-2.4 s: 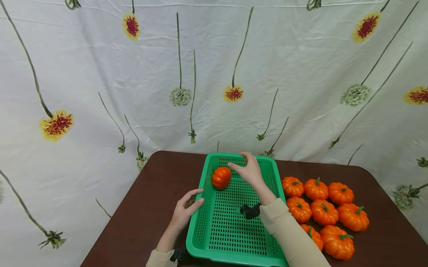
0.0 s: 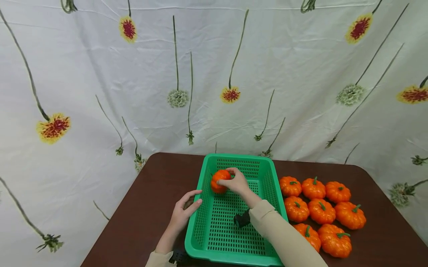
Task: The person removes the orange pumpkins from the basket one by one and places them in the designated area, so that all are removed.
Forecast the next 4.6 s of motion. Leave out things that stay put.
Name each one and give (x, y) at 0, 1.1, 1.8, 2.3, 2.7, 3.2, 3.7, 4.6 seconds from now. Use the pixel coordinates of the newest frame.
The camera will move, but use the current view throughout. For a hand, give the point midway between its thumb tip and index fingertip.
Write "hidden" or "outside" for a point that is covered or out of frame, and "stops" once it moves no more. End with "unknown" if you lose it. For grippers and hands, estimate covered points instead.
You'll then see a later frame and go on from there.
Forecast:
small orange pumpkin: (221, 181) (237, 174) (274, 183) (304, 195) (330, 210) (363, 230) (374, 244) hidden
right hand: (214, 175) (233, 169) (270, 182) (301, 194) (326, 207) (356, 227) (368, 244) unknown

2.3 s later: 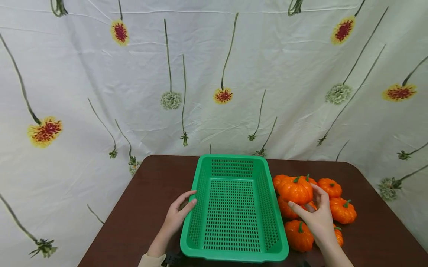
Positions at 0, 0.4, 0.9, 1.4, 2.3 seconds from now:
small orange pumpkin: (296, 191) (321, 205) (353, 224) (364, 237) hidden
right hand: (293, 191) (317, 203) (346, 222) (358, 238) unknown

